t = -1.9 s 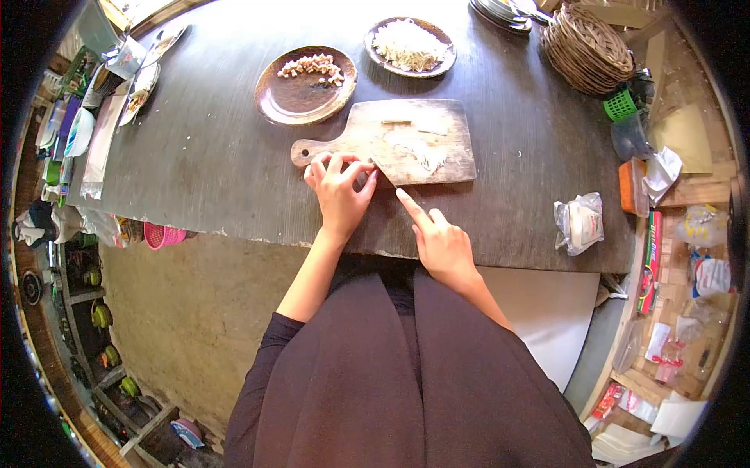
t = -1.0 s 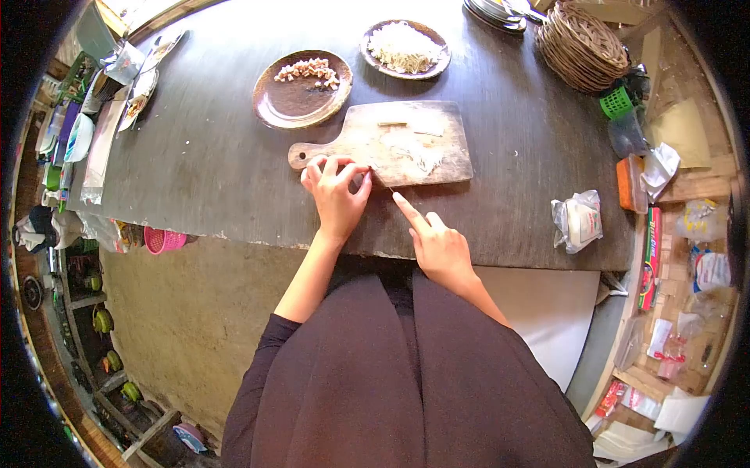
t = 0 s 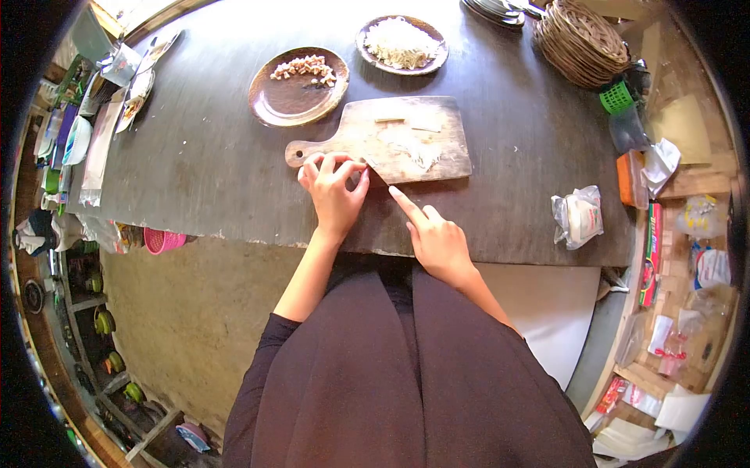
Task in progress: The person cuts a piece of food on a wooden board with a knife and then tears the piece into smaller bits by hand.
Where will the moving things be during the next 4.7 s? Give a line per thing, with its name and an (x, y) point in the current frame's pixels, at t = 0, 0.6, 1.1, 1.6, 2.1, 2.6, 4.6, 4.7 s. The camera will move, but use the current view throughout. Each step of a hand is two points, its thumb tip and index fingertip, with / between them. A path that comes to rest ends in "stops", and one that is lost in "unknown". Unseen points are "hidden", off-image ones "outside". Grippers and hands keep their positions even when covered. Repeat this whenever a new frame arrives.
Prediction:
dark-handled kitchen knife: (391, 187) (418, 183) (403, 205) stops
right hand: (410, 225)/(395, 189) (420, 227)/(423, 197) (413, 226)/(420, 212) (407, 228)/(419, 216) (410, 230)/(421, 219) (407, 222)/(419, 212) stops

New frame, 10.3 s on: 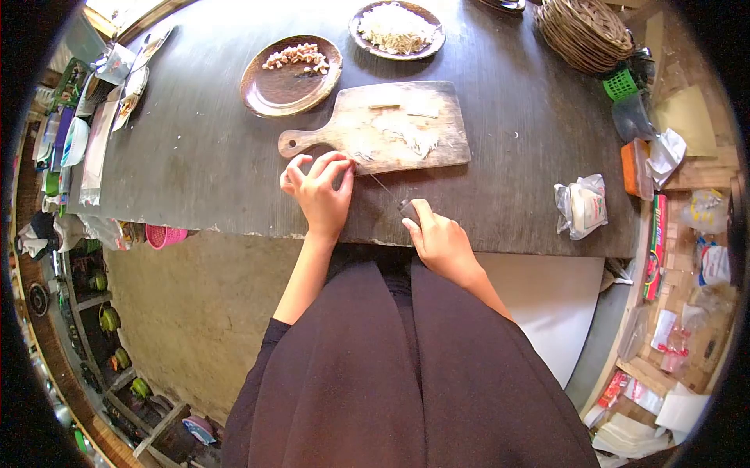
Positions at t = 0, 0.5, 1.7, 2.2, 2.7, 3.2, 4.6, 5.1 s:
dark-handled kitchen knife: (397, 200) (398, 200) (455, 180) (485, 167) stops
thin pale yellow food strip: (422, 110) (422, 110) (422, 110) (422, 110) (422, 109) (423, 108) (465, 121) (462, 189)
left hand: (350, 169)/(347, 165) (350, 168)/(347, 165) (380, 155)/(381, 147) (417, 113)/(416, 100) (415, 110)/(410, 101) (416, 111)/(410, 101) (449, 124)/(445, 115) (448, 193)/(456, 177)
right hand: (406, 221)/(416, 210) (404, 220)/(415, 210) (458, 204)/(465, 192) (484, 192)/(496, 179) (483, 190)/(500, 172) (485, 191)/(500, 171) (472, 190)/(473, 171) (476, 181)/(474, 177)

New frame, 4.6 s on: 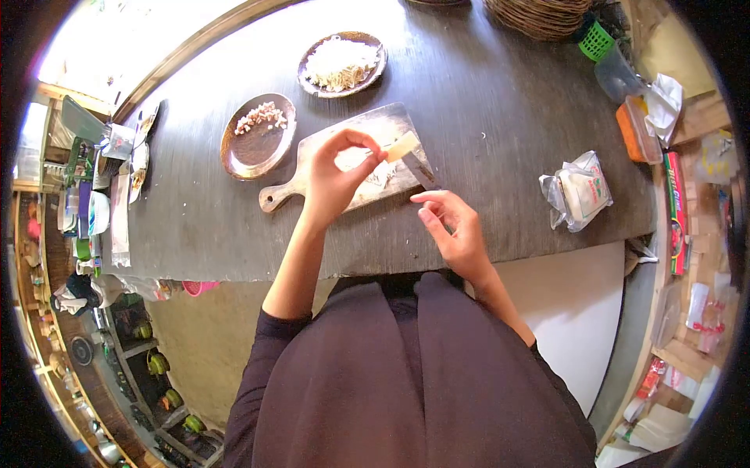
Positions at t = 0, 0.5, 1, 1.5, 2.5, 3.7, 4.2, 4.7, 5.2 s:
thin pale yellow food strip: (401, 146) (402, 219) (383, 234) (375, 239) (380, 241) (387, 237) (386, 235) (380, 234) (396, 228)
left hand: (380, 156)/(373, 149) (381, 229)/(384, 212) (372, 250)/(375, 238) (368, 245)/(359, 234) (372, 241)/(365, 230) (384, 243)/(377, 234) (382, 243)/(376, 239) (380, 243)/(378, 237) (387, 240)/(386, 234)
right hand: (421, 215)/(419, 194) (408, 211)/(407, 205) (386, 232)/(386, 227) (377, 241)/(375, 233) (384, 244)/(379, 235) (390, 236)/(389, 232) (389, 235)/(392, 233) (403, 222)/(388, 222) (397, 214)/(370, 215)

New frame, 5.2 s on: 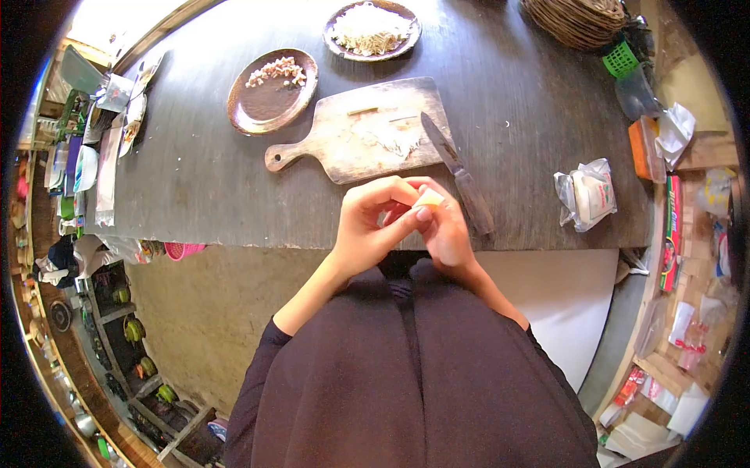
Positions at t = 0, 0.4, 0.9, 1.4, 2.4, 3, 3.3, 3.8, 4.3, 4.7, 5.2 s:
dark-handled kitchen knife: (459, 171) (458, 169) (459, 165) (422, 183) (405, 199) (404, 196) (405, 194) (407, 199) (400, 204) stops
thin pale yellow food strip: (429, 200) (360, 168) (355, 167) (353, 167) (352, 165) (356, 163) stops
left hand: (421, 210)/(421, 205) (355, 171)/(351, 171) (355, 172)/(350, 167) (378, 199)/(378, 194) (370, 211)/(372, 205) (357, 174)/(354, 165) stops
right hand: (429, 186)/(399, 183) (453, 183)/(466, 160) (463, 194)/(474, 169) (432, 203)/(441, 164) (415, 216)/(404, 179) (414, 217)/(401, 179) (414, 217)/(402, 181) (419, 222)/(421, 194) (411, 225)/(414, 198) (408, 226)/(413, 198) (410, 221)/(420, 200)

